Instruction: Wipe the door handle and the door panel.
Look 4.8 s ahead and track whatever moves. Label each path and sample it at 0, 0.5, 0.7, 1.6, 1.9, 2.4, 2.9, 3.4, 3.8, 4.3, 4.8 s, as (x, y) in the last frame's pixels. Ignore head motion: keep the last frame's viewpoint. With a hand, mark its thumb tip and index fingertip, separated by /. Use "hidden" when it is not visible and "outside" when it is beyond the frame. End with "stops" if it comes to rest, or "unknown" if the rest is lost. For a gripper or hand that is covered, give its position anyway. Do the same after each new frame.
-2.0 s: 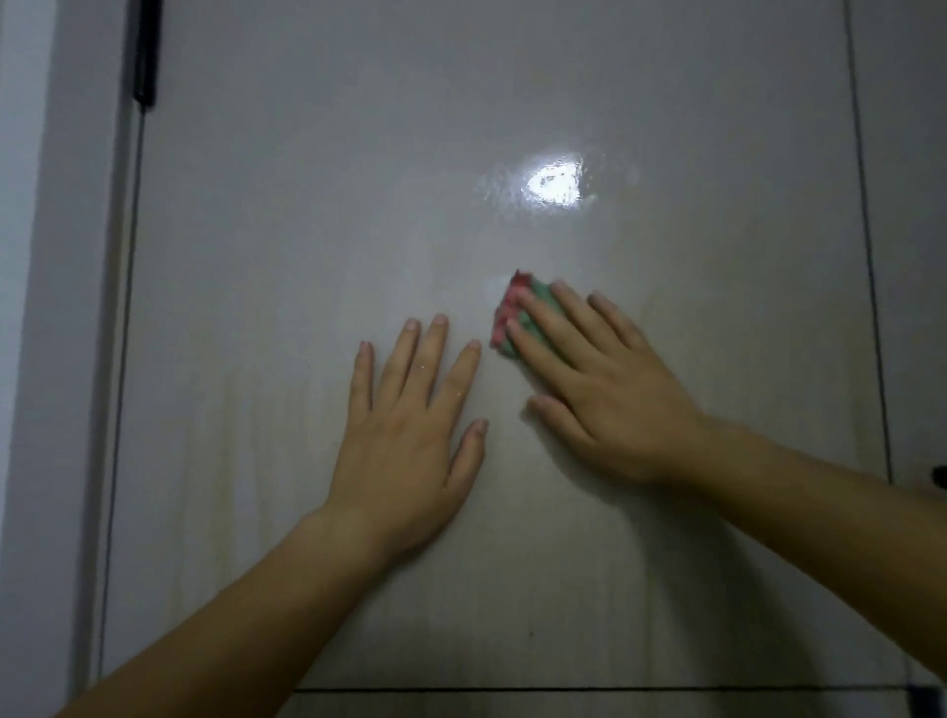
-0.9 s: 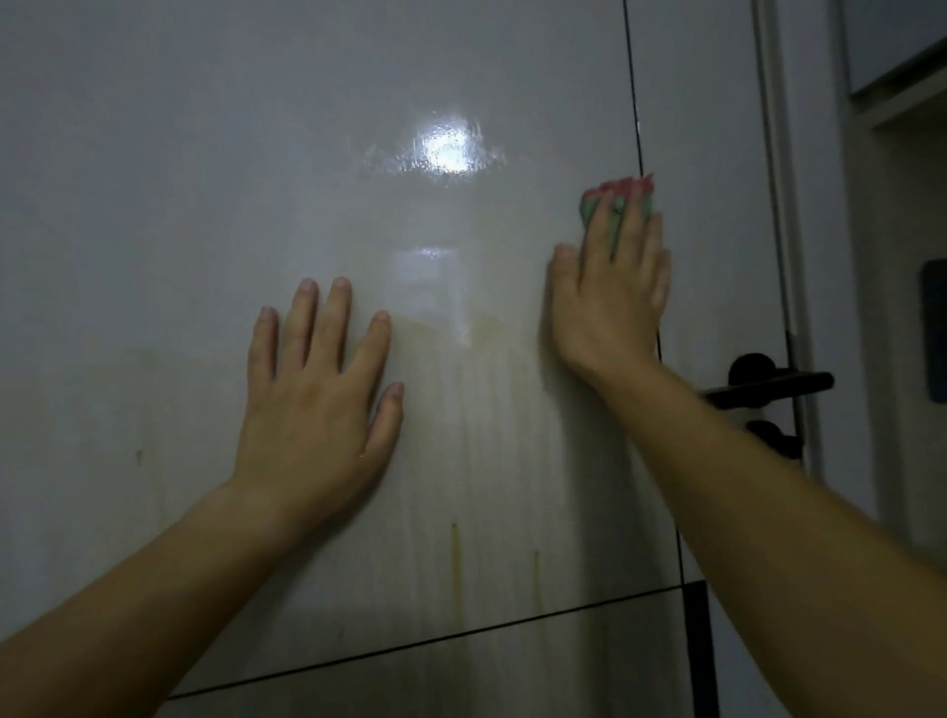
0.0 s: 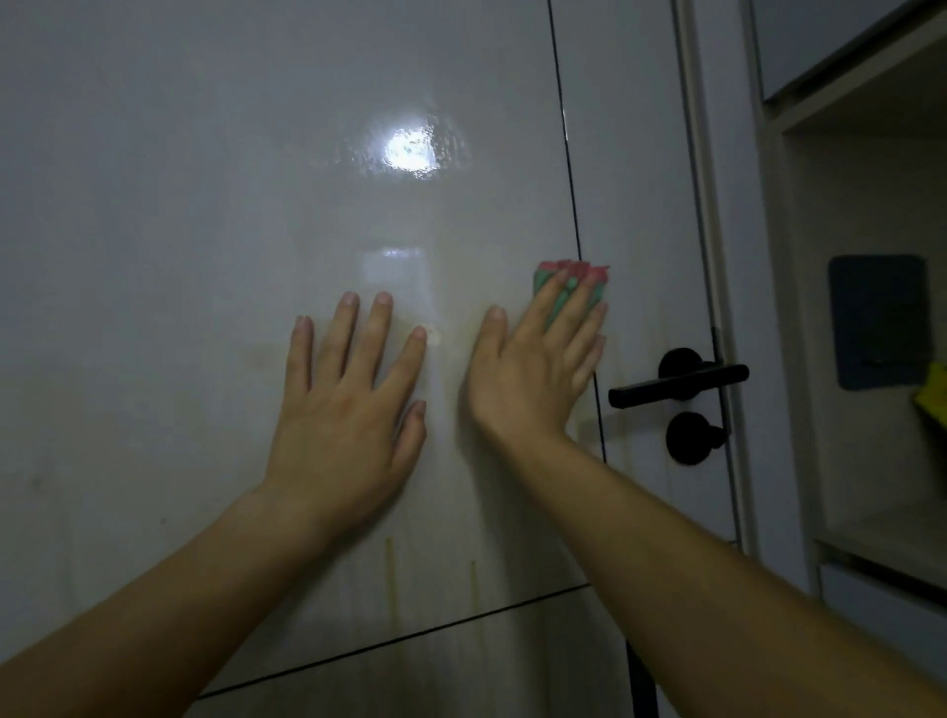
green and pink cleaning cloth: (570, 292) (684, 291) (678, 304) (586, 293) (560, 324) (612, 423) (649, 439) (720, 485) (649, 510) (507, 508) (457, 304)
left hand: (417, 400)/(409, 331) (421, 397)/(406, 332) (423, 399)/(405, 332) (410, 418)/(401, 342) (422, 462)/(415, 387) (463, 531)/(456, 446) (470, 533)/(458, 445) (472, 554)/(461, 468) (466, 554)/(462, 469) (372, 550)/(378, 470) (305, 461)/(303, 386)
right hand: (505, 310)/(574, 274) (616, 250)/(684, 292) (602, 248)/(664, 297) (508, 308)/(585, 279) (490, 360)/(554, 308) (554, 470)/(608, 415) (583, 476)/(647, 432) (651, 502)/(712, 473) (587, 554)/(643, 501) (463, 579)/(499, 495) (434, 370)/(456, 290)

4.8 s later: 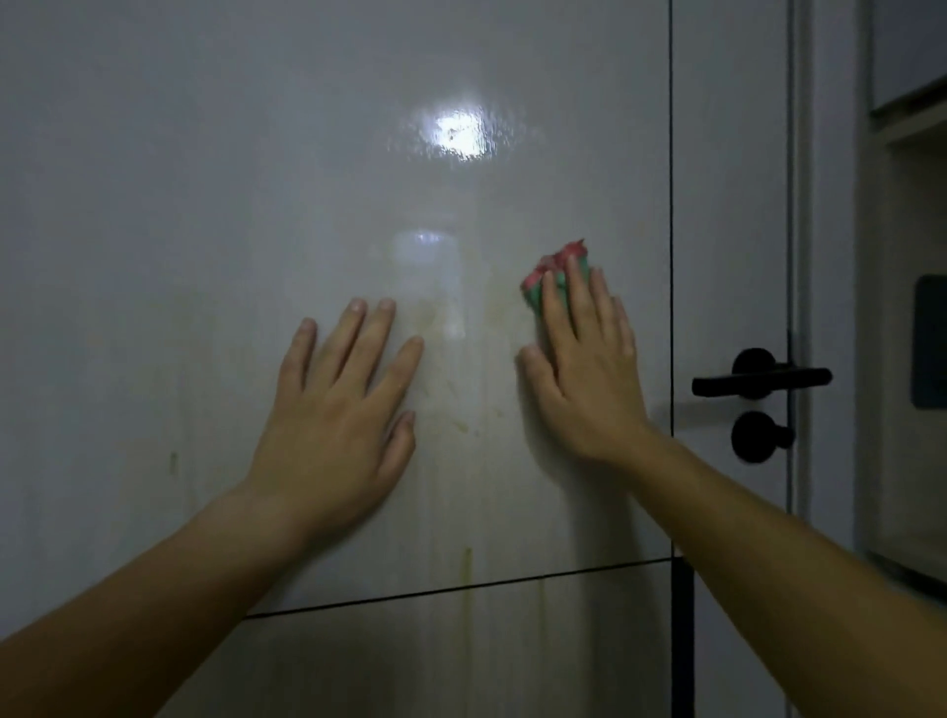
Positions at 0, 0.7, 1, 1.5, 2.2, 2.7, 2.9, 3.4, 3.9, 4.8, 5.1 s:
green and pink cleaning cloth: (556, 280) (458, 346) (480, 263) (371, 358) (329, 269) (210, 373) (198, 325) (113, 279) outside outside outside
left hand: (407, 409)/(404, 341) (367, 440)/(371, 368) (345, 442)/(341, 355) (310, 446)/(306, 365) (188, 458)/(172, 374) (111, 472)/(98, 386) (56, 474)/(33, 392) outside outside outside outside
right hand: (526, 341)/(556, 267) (444, 421)/(451, 341) (447, 334)/(476, 256) (366, 439)/(362, 355) (303, 350)/(321, 262) (208, 467)/(199, 375) (201, 410)/(195, 323) (98, 377)/(112, 277) outside outside outside

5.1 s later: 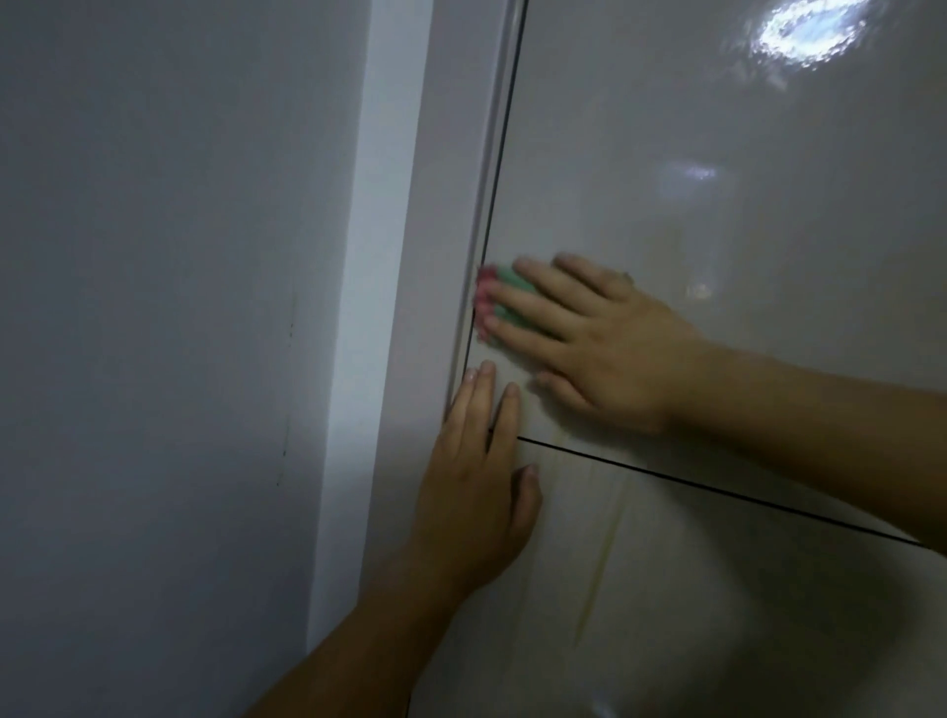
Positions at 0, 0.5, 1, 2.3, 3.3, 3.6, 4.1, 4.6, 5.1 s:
green and pink cleaning cloth: (506, 302) (564, 394) (538, 380) (868, 322) (862, 447) outside outside outside outside
left hand: (527, 463)/(506, 384) (530, 463)/(507, 386) (523, 480)/(495, 407) (675, 473)/(670, 392) (781, 472)/(770, 385) (899, 488)/(893, 396) outside outside outside
right hand: (534, 365)/(497, 301) (593, 458)/(553, 392) (561, 442)/(531, 374) (840, 410)/(859, 315) (856, 527)/(856, 438) outside outside outside outside

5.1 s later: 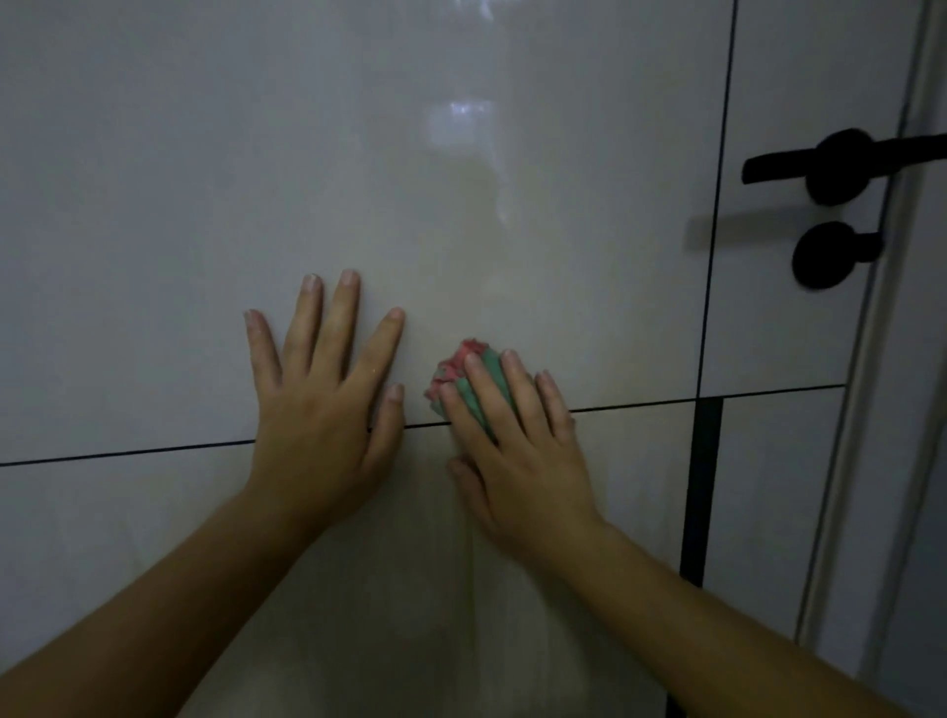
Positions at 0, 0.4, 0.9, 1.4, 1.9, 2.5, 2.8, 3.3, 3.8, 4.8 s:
green and pink cleaning cloth: (469, 383) (487, 411) (594, 391) (771, 403) (780, 483) (780, 601) (727, 503) (576, 518) (567, 410) (335, 543)
left hand: (393, 379)/(382, 303) (405, 444)/(398, 370) (454, 470)/(457, 393) (522, 500)/(525, 424) (562, 514)/(562, 440) (566, 566)/(572, 491) (560, 570)/(570, 499) (485, 569)/(476, 491) (379, 568)/(364, 493) (243, 564)/(197, 502)
right hand: (458, 452)/(450, 378) (460, 473)/(467, 396) (558, 445)/(591, 376) (702, 437)/(767, 395) (725, 504)/(779, 475) (720, 584)/(787, 593) (664, 525)/(719, 489) (547, 566)/(558, 501) (520, 461)/(559, 396) (350, 604)/(301, 551)

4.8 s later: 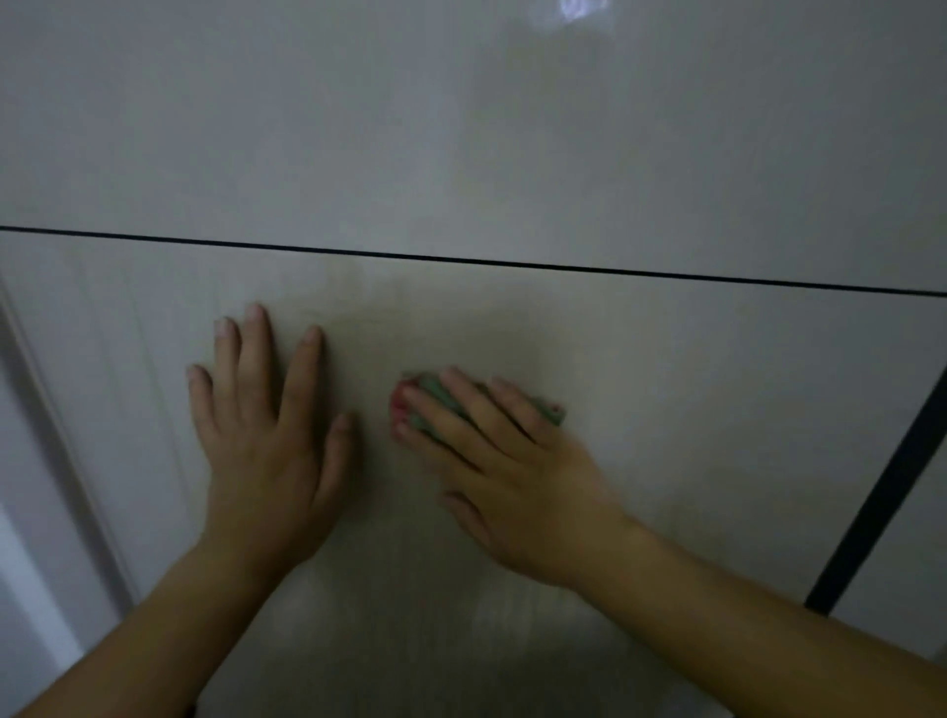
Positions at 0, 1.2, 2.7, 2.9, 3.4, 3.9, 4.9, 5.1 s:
green and pink cleaning cloth: (444, 407) (289, 341) (144, 341) (48, 320) (149, 406) (257, 427) (255, 290) (436, 448)
left hand: (344, 406)/(300, 326) (243, 445)/(175, 380) (193, 459)/(122, 409) (215, 495)/(127, 448) (263, 516)/(162, 481) (296, 550)/(209, 512) (379, 562)/(309, 509) (435, 555)/(372, 499)
right hand: (451, 476)/(408, 405) (321, 420)/(252, 348) (174, 406)/(106, 335) (104, 387)/(32, 323) (202, 462)/(133, 414) (301, 472)/(236, 426) (267, 376)/(217, 287) (461, 508)/(417, 445)

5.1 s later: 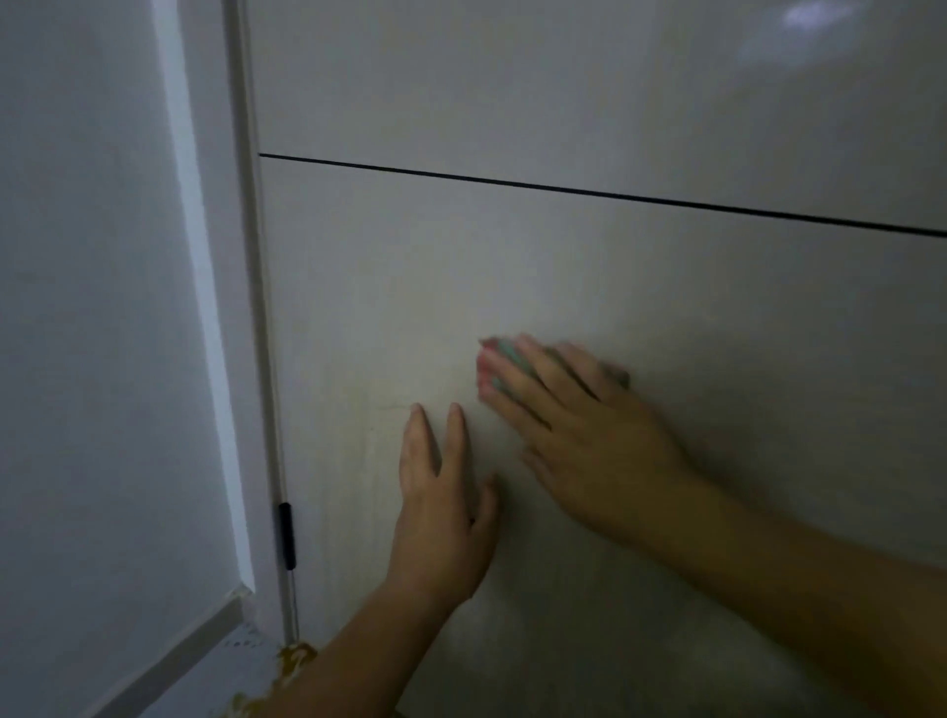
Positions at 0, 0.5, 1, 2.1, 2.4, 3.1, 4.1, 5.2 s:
green and pink cleaning cloth: (515, 370) (621, 410) (806, 356) outside outside (376, 395) (340, 377) (335, 434)
left hand: (494, 472)/(452, 402) (515, 476)/(461, 404) (604, 546)/(559, 448) (678, 603)/(644, 504) (647, 605)/(628, 507) (386, 470)/(357, 429) (353, 373)/(310, 354) (347, 437)/(304, 404)
right hand: (526, 433)/(497, 360) (628, 464)/(602, 388) (770, 430)/(789, 339) (932, 593)/outside (849, 591)/(944, 533) (398, 433)/(362, 392) (426, 456)/(398, 404) (422, 467)/(401, 407)

